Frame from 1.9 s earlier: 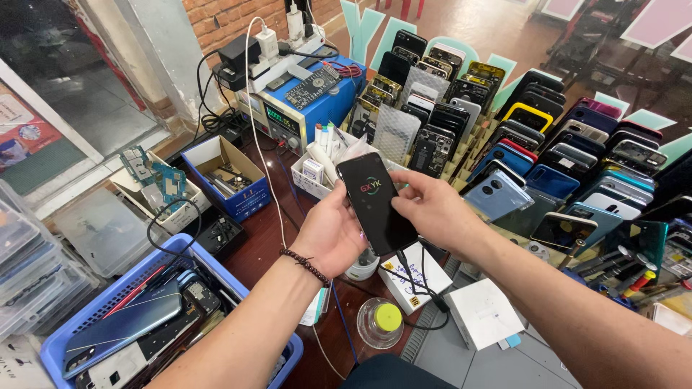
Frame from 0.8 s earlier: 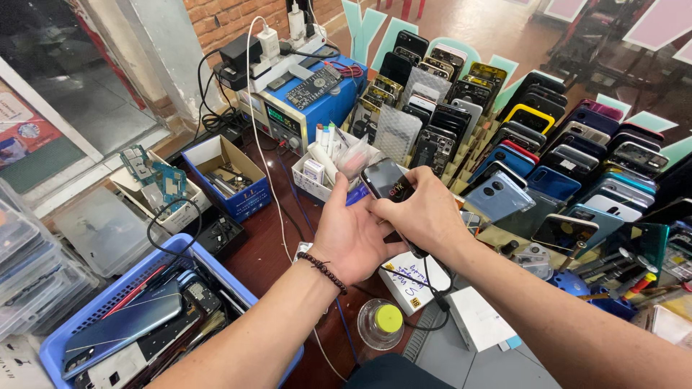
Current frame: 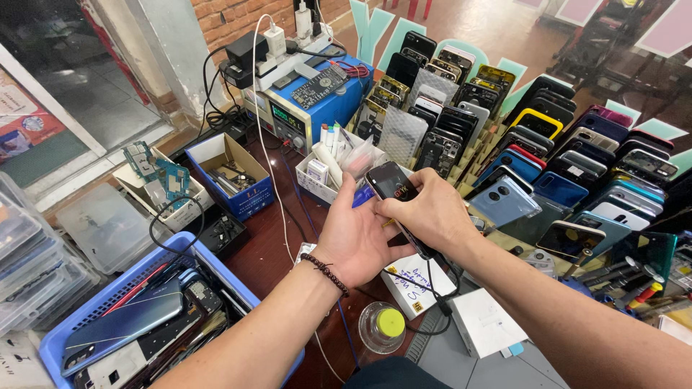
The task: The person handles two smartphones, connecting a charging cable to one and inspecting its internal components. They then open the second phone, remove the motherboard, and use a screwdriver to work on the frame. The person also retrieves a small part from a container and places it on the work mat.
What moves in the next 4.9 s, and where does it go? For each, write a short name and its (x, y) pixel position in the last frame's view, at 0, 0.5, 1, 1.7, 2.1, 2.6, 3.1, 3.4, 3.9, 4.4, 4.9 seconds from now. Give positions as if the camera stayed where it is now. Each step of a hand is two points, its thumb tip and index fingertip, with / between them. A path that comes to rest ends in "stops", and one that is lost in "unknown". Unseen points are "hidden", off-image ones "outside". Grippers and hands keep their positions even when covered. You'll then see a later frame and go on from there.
black smartphone with loose GXYK screen: (398, 194) (395, 188) (395, 189) (370, 202) (372, 195) (373, 192) (362, 180) (357, 171) (359, 173) (368, 176) (360, 173)
left hand: (344, 169)/(407, 182) (345, 172)/(403, 176) (359, 175)/(401, 179) (322, 177)/(365, 184) (323, 168)/(366, 179) (365, 181)/(367, 174) (317, 159)/(359, 158) (319, 145)/(363, 144) (331, 152)/(376, 152) (338, 155)/(383, 155) (334, 150)/(373, 151)
right hand: (383, 207)/(413, 187) (382, 205)/(414, 175) (379, 206)/(414, 178) (403, 211)/(397, 197) (376, 242)/(396, 182) (378, 230)/(401, 174) (392, 232)/(397, 227) (377, 223)/(383, 222) (387, 227)/(397, 227) (392, 228)/(400, 228) (389, 207)/(383, 226)

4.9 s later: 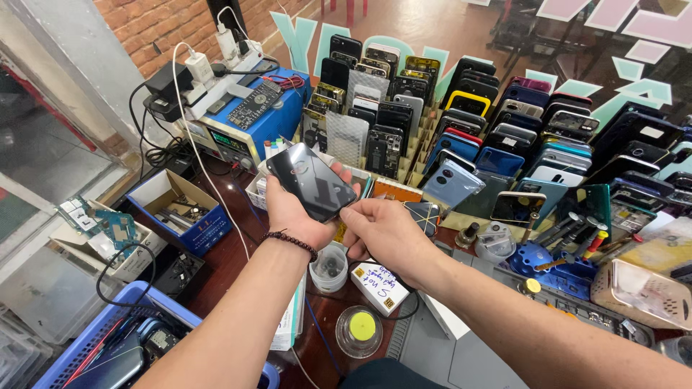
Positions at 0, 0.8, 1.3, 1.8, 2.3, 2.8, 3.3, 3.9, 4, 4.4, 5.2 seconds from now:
black smartphone with loose GXYK screen: (311, 183) (298, 185) (302, 184) (303, 184) (303, 180) (305, 180) (306, 182) (307, 180) (308, 180) (314, 185) (338, 189)
black charging cable: (408, 287) (415, 302) (395, 285) (397, 283) (397, 281) (397, 280) (399, 279) (401, 279) (400, 278) (402, 280) (410, 285)
left hand: (280, 166)/(319, 159) (260, 174)/(307, 159) (270, 169)/(307, 158) (273, 167)/(307, 158) (270, 163)/(306, 155) (271, 164)/(313, 156) (283, 172)/(319, 159) (274, 165)/(315, 156) (273, 165)/(315, 157) (274, 170)/(325, 164) (299, 168)/(346, 165)
right hand: (343, 211)/(341, 231) (338, 221)/(328, 221) (344, 215)/(340, 219) (339, 217)/(334, 215) (339, 215)/(332, 213) (339, 215)/(334, 214) (339, 213)/(332, 210) (342, 214)/(337, 214) (342, 214)/(340, 217) (346, 221)/(347, 222) (364, 209)/(359, 215)

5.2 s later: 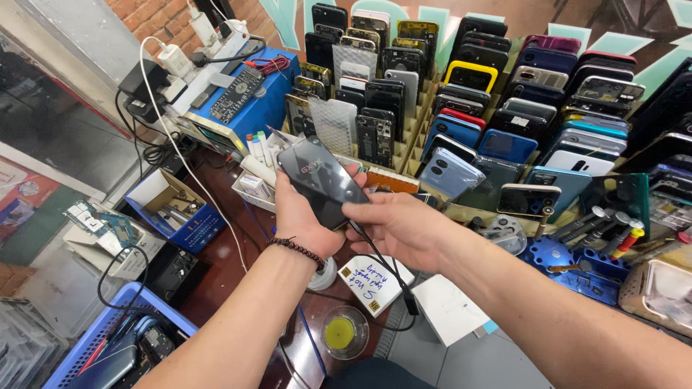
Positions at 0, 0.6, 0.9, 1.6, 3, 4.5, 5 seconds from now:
black smartphone with loose GXYK screen: (323, 184) (415, 179) (456, 176) (453, 169) (414, 188) (324, 218) (330, 220)
black charging cable: (402, 286) (425, 319) stops
left hand: (282, 162)/(333, 156) (368, 130)/(375, 138) (399, 57)/(374, 45) (414, 71)/(381, 23) (375, 154)/(406, 173) (327, 212)/(336, 205) (336, 218)/(343, 207)
right hand: (349, 206)/(346, 212) (420, 175)/(409, 173) (465, 172)/(453, 172) (461, 166)/(449, 164) (420, 182)/(411, 183) (331, 228)/(343, 202) (342, 232)/(347, 205)

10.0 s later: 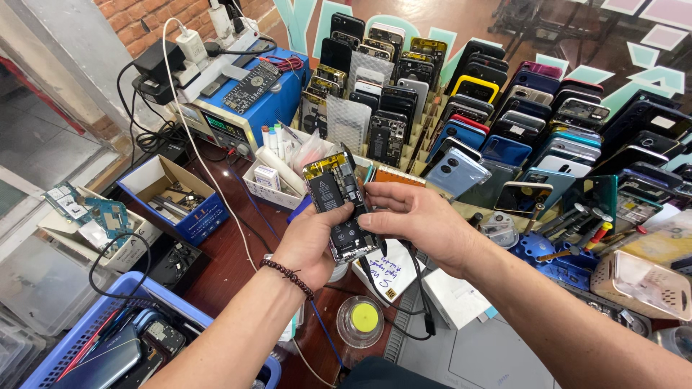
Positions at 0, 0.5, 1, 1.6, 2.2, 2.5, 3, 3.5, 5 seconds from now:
black smartphone with loose GXYK screen: (341, 206) (349, 202) (348, 204) (350, 201) (352, 204) (354, 201) (354, 202) (353, 200) (354, 194)
right hand: (365, 223)/(359, 191) (382, 208)/(364, 187) (381, 208)/(362, 189) (374, 218)/(369, 181) (373, 219)/(368, 189) (375, 214)/(366, 184) (370, 220)/(373, 179) (378, 214)/(375, 177) (386, 200)/(373, 175)

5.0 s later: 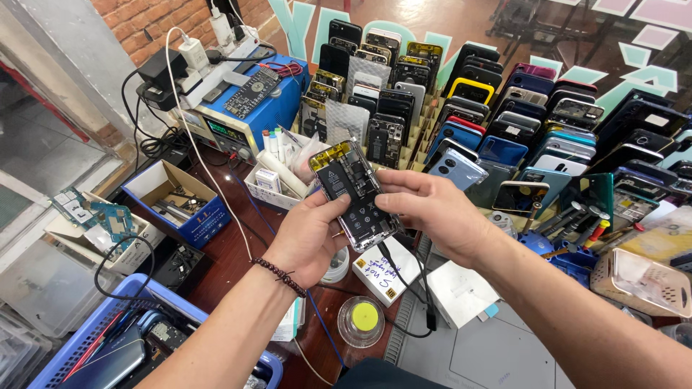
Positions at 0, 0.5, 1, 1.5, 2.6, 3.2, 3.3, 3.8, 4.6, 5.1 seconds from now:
black smartphone with loose GXYK screen: (354, 194) (343, 195) (341, 198) (342, 199) (346, 200) (357, 196) (361, 194) (361, 189) (358, 184) (364, 179)
left hand: (346, 196)/(354, 191) (344, 198)/(349, 185) (336, 191)/(340, 192) (336, 188)/(340, 188) (342, 191)/(349, 189) (337, 186)/(352, 185) (332, 181)/(354, 181) (332, 179)/(355, 180) (335, 173)/(359, 174) (333, 172)/(356, 174)
right hand: (384, 200)/(371, 176) (377, 194)/(361, 175) (371, 198)/(358, 182) (368, 196)/(358, 180) (369, 199)/(364, 178) (381, 191)/(372, 178) (383, 190)/(374, 178) (384, 186)/(375, 172) (366, 200)/(380, 163) (396, 176)/(382, 162)

